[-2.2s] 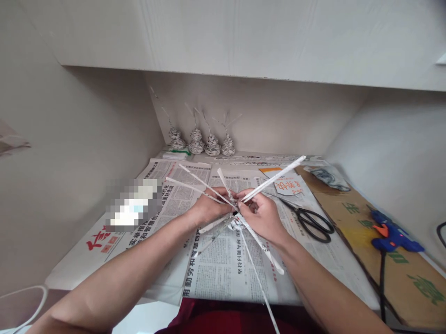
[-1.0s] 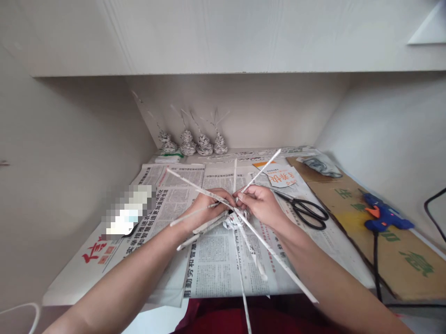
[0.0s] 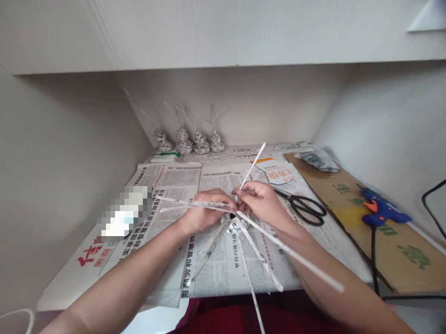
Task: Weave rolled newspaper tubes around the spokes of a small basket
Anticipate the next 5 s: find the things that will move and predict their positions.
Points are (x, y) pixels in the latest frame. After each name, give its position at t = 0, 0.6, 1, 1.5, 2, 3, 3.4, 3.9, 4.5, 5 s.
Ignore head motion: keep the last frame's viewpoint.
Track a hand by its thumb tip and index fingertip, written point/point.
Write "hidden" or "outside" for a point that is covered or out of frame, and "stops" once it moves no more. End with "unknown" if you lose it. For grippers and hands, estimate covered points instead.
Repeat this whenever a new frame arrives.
left hand: (234, 208)/(237, 212) (236, 212)/(233, 201) (235, 209)/(236, 209) (235, 208)/(236, 208) (234, 205)/(234, 205) (233, 207)/(231, 200) (236, 207)/(232, 206) (237, 208)/(234, 204) (237, 209)/(235, 206) (237, 208)/(238, 209)
right hand: (233, 191)/(237, 196) (234, 196)/(231, 197) (237, 189)/(244, 202) (237, 200)/(237, 202) (238, 208)/(235, 203) (234, 210)/(235, 209) (238, 206)/(239, 208) (239, 205)/(242, 207) (239, 207)/(238, 208) (238, 203)/(242, 202)

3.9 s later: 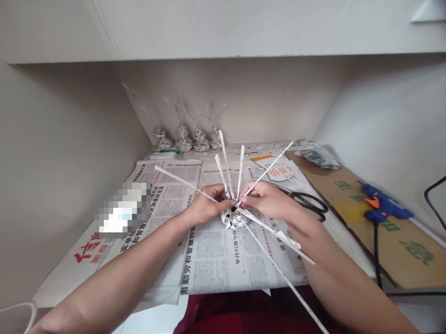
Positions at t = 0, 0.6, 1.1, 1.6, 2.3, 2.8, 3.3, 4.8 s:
left hand: (237, 203)/(234, 200) (238, 205)/(235, 201) (237, 203)/(239, 204) (236, 206)/(242, 208) (238, 207)/(240, 207) (238, 207)/(234, 198) unknown

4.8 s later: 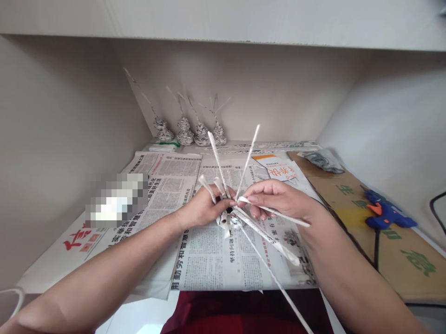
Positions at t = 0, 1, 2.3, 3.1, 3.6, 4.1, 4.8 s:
small woven newspaper basket with long spokes: (231, 217) (231, 210) (228, 206) (228, 207) (230, 206) stops
left hand: (237, 203)/(237, 204) (233, 195)/(231, 195) (230, 191)/(228, 189) (229, 194)/(228, 192) (232, 190)/(231, 190) (233, 193)/(233, 192) (233, 195)/(233, 194)
right hand: (248, 198)/(241, 206) (240, 200)/(240, 203) (231, 198)/(239, 197) (233, 195)/(232, 189) (237, 192)/(236, 193) (237, 186)/(241, 192) (239, 196)/(236, 188)

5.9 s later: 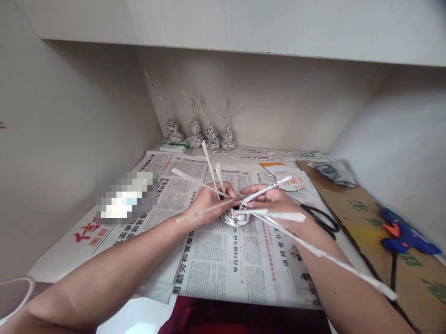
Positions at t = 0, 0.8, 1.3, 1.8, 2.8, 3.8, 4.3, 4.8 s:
left hand: (242, 202)/(236, 202) (243, 202)/(235, 199) (243, 207)/(242, 196) (240, 204)/(241, 204) (241, 204)/(241, 202) (236, 195)/(234, 197) (241, 200)/(239, 200) (240, 202)/(241, 202)
right hand: (246, 206)/(244, 194) (244, 205)/(241, 198) (246, 200)/(242, 198) (241, 205)/(248, 208) (251, 209)/(257, 214) (244, 198)/(241, 199) (245, 198)/(247, 199) (243, 203)/(245, 199)

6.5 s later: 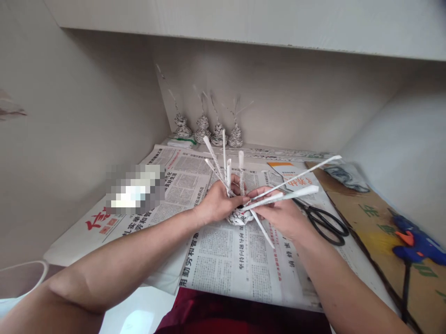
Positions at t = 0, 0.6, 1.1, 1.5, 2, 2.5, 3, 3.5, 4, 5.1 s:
left hand: (250, 199)/(244, 191) (231, 215)/(249, 192) (240, 197)/(243, 196) (246, 204)/(245, 198) (247, 205)/(244, 201) (245, 200)/(243, 198) (249, 199)/(243, 197) (252, 198)/(246, 195) (251, 200)/(244, 196) (251, 199)/(249, 195)
right hand: (247, 205)/(248, 197) (249, 204)/(250, 204) (248, 204)/(249, 205) (248, 205)/(247, 205) (249, 204)/(250, 205) (252, 202)/(249, 195) (256, 197)/(260, 198) (257, 194)/(265, 194) (252, 203)/(251, 199) (252, 198)/(252, 202)

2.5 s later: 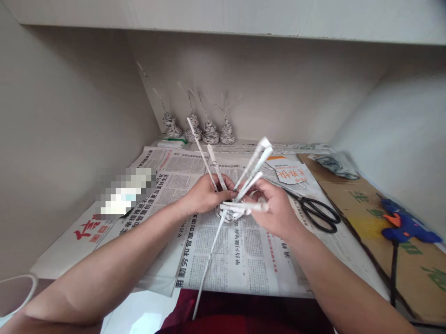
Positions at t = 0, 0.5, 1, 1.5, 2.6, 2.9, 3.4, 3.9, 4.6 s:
left hand: (237, 196)/(234, 194) (241, 195)/(235, 193) (244, 194)/(237, 191) (243, 195)/(236, 193) (242, 195)/(241, 191) (242, 195)/(239, 193) (245, 196)/(243, 192) (246, 200)/(245, 198) (247, 200)/(245, 198)
right hand: (243, 198)/(240, 191) (248, 192)/(251, 193) (248, 189)/(256, 189) (243, 199)/(243, 195) (244, 194)/(245, 197) (244, 192)/(248, 198) stops

